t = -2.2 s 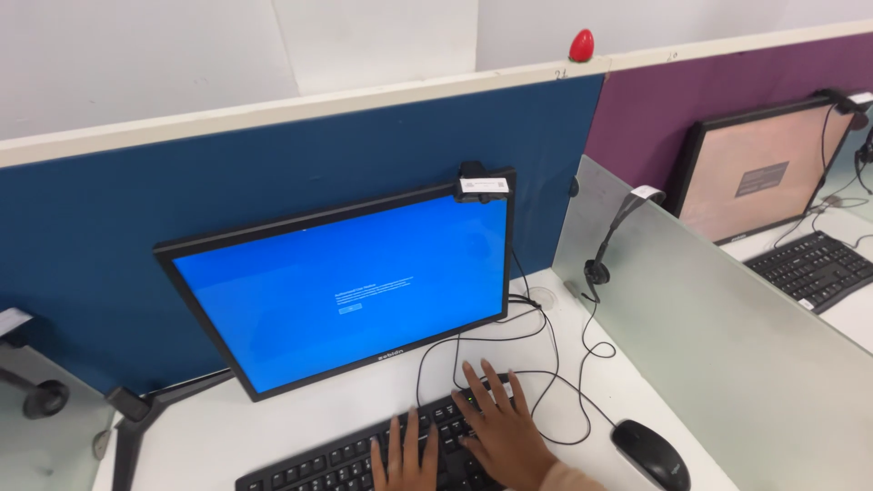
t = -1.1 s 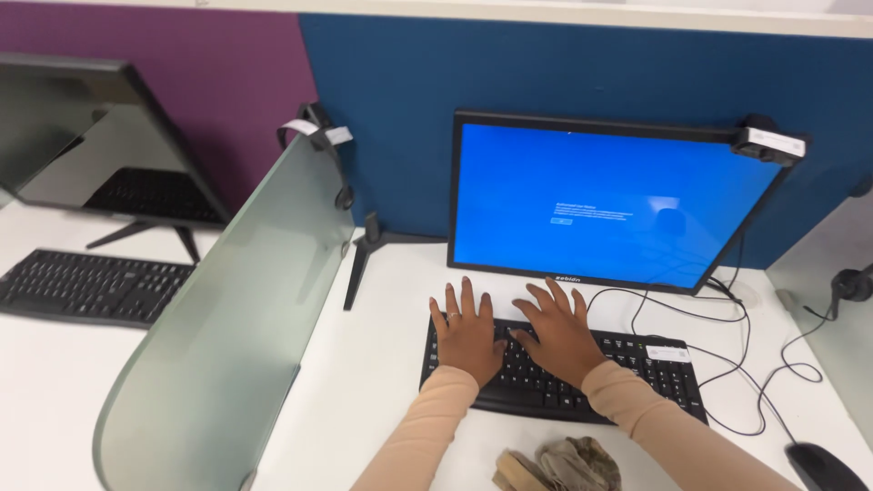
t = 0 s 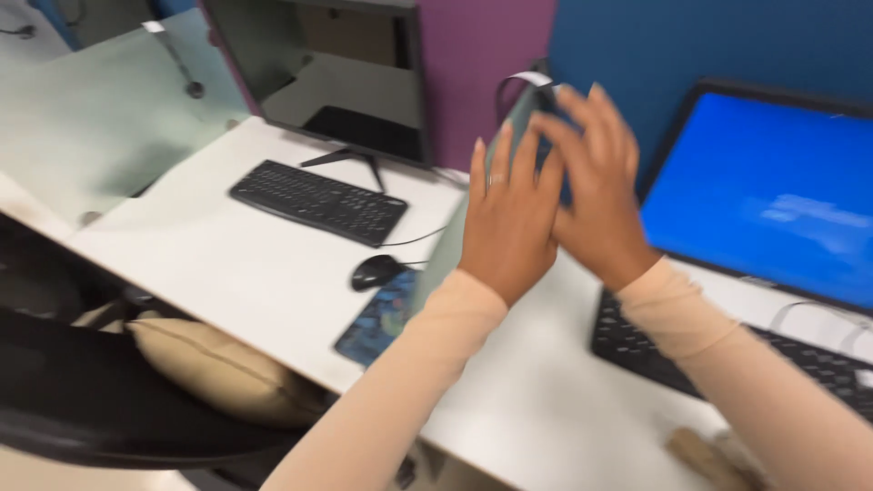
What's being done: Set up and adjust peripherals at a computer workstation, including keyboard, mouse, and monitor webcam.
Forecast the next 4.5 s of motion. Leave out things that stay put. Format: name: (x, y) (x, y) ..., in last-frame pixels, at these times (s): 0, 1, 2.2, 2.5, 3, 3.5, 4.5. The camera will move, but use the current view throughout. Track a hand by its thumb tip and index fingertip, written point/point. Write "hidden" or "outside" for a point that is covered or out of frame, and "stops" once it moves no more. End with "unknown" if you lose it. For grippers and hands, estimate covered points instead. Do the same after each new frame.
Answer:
black wired mouse: (375, 271) (375, 271) (331, 262) (332, 267) (327, 266) (339, 268) (360, 260)
left hand: (532, 217)/(553, 150) (344, 204)/(318, 159) (266, 251)/(262, 223) (238, 238)/(223, 210) (197, 275)/(183, 242) (293, 266)/(286, 233) (298, 253)/(283, 235)
right hand: (530, 186)/(536, 127) (348, 198)/(348, 168) (297, 258)/(323, 237) (301, 259)/(324, 236) (295, 264)/(315, 238) (314, 260)/(332, 237) (330, 255)/(341, 242)

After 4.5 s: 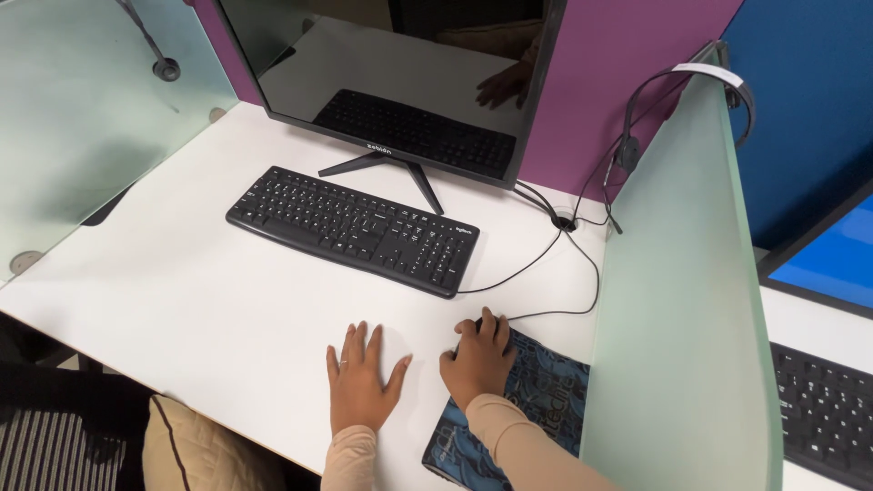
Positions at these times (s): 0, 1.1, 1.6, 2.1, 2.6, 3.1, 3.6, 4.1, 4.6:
black wired mouse: (479, 344) (486, 335) (493, 346) (473, 345) (470, 349) (486, 357) (494, 359) (479, 355) (464, 350)
left hand: (407, 359)/(375, 330) (408, 349)/(377, 328) (417, 360)/(390, 330) (394, 371)/(374, 337) (385, 365)/(368, 330) (403, 369)/(383, 336) (406, 369)/(387, 335) (399, 368)/(389, 325) (398, 322)/(417, 288)
right hand: (452, 354)/(460, 331) (460, 352)/(470, 320) (465, 358)/(477, 329) (439, 354)/(457, 317) (440, 359)/(458, 326) (459, 366)/(473, 336) (465, 374)/(482, 339) (425, 351)/(448, 314) (424, 341)/(463, 320)

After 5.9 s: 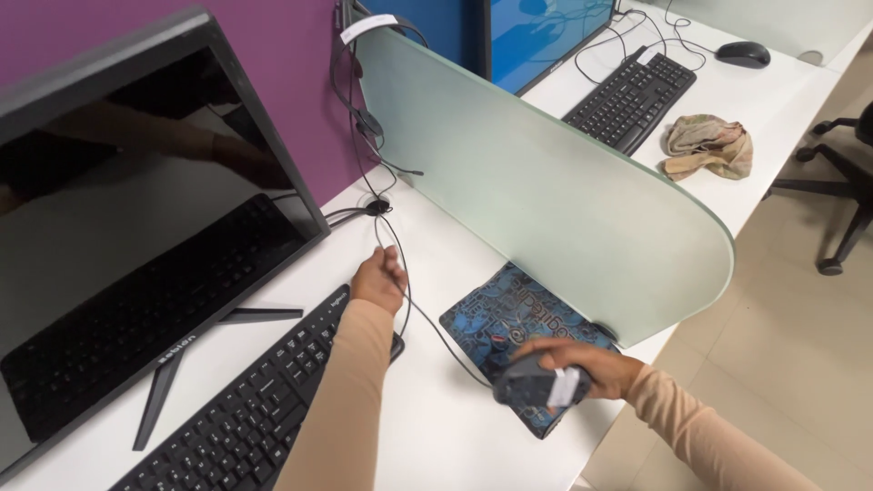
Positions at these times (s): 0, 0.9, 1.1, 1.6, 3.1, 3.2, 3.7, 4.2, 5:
black wired mouse: (542, 385) (519, 332) (533, 316) stops
black Logitech keyboard: (252, 416) (252, 416) (252, 416) (252, 416) (310, 415) (306, 413) (290, 408) (305, 431) (322, 404)
left hand: (377, 248)/(393, 247) (385, 340)/(398, 333) (427, 345)/(442, 345) (279, 377)/(276, 374) outside outside outside outside outside
right hand: (541, 357)/(510, 359) (505, 359)/(496, 307) (446, 322)/(450, 313) (468, 301)/(462, 271) (368, 258)/(379, 289) (365, 253)/(379, 289) (344, 274)/(366, 296) (390, 366)/(388, 342) (410, 387)/(402, 347)

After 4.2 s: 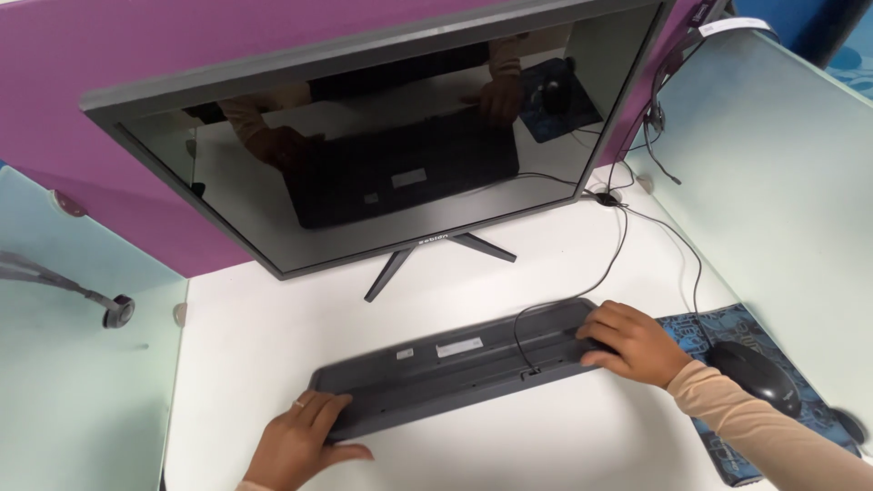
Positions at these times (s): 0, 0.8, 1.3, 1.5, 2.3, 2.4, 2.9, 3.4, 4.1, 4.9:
black Logitech keyboard: (457, 368) (469, 352) (466, 352) (465, 349) (443, 367) (444, 367) (448, 370) (432, 360) (476, 391) (468, 387)
left hand: (366, 446)/(341, 393) (385, 430)/(362, 382) (378, 435)/(348, 395) (372, 431)/(346, 406) (335, 445)/(310, 420) (338, 443)/(308, 409) (339, 438)/(311, 398) (294, 385)/(262, 386) (353, 371)/(337, 387) (349, 357)/(336, 366)
right hand: (582, 358)/(584, 334) (576, 385)/(580, 344) (578, 387)/(584, 348) (576, 387)/(585, 351) (569, 399)/(578, 338) (569, 398)/(582, 338) (580, 405)/(588, 352) (578, 312)/(604, 294) (576, 310)/(590, 317) (556, 307)/(566, 302)

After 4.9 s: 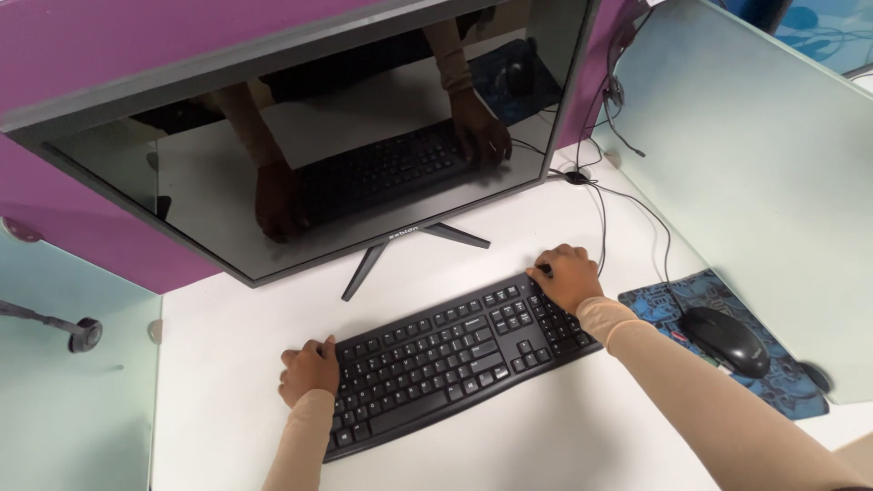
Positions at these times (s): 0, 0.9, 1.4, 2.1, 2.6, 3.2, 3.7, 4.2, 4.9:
black Logitech keyboard: (453, 360) (457, 347) (444, 340) (442, 335) (456, 315) stops
black monitor with dark screen: (348, 136) (348, 136) (348, 136) (348, 136) (348, 136) (375, 108) (387, 110) (387, 112) (398, 123)
left hand: (332, 338)/(320, 349) (439, 341)/(398, 309) (405, 346)/(351, 321) (405, 353)/(348, 320) (277, 274)/(284, 283) (234, 259)/(277, 269) (249, 237)/(284, 261) (248, 234)/(280, 252) (260, 235)/(289, 257)
right hand: (526, 272)/(536, 268) (476, 322)/(482, 276) (515, 293)/(535, 253) (509, 302)/(529, 252) (498, 203)/(511, 204) (543, 147)/(516, 183) (549, 143)/(510, 185) stops

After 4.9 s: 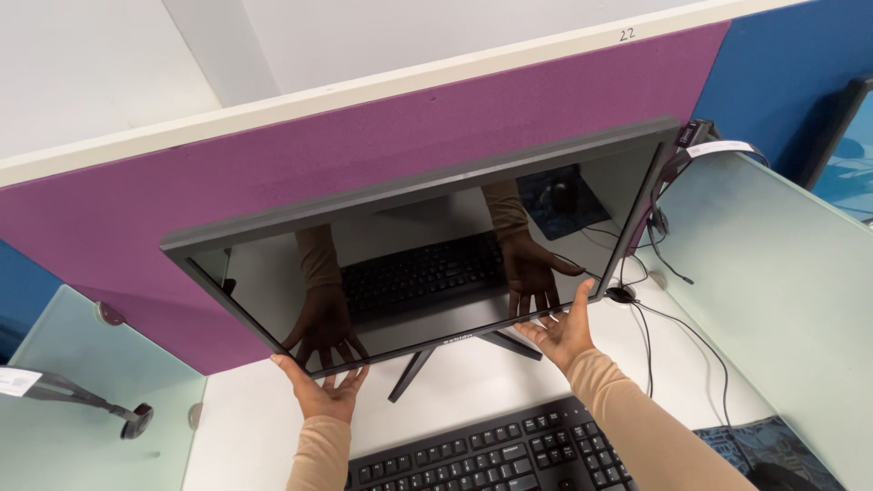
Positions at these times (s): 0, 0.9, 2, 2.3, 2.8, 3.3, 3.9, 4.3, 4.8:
black monitor with dark screen: (436, 256) (444, 252) (424, 262) (419, 247) (413, 242) (414, 246) (419, 243) (419, 244) (410, 244)
left hand: (274, 356)/(302, 370) (282, 339)/(289, 355) (436, 254)/(402, 181) (399, 235)/(350, 169) (436, 239)/(406, 148) (425, 234)/(407, 148) (426, 238)/(401, 151) (427, 238)/(400, 150) (435, 241)/(401, 152)
right hand: (593, 279)/(552, 310) (576, 269)/(554, 290) (435, 241)/(438, 170) (469, 199)/(500, 130) (441, 223)/(430, 154) (467, 363)/(438, 325) (487, 385)/(464, 334) (488, 385)/(467, 334) (484, 389)/(477, 348)

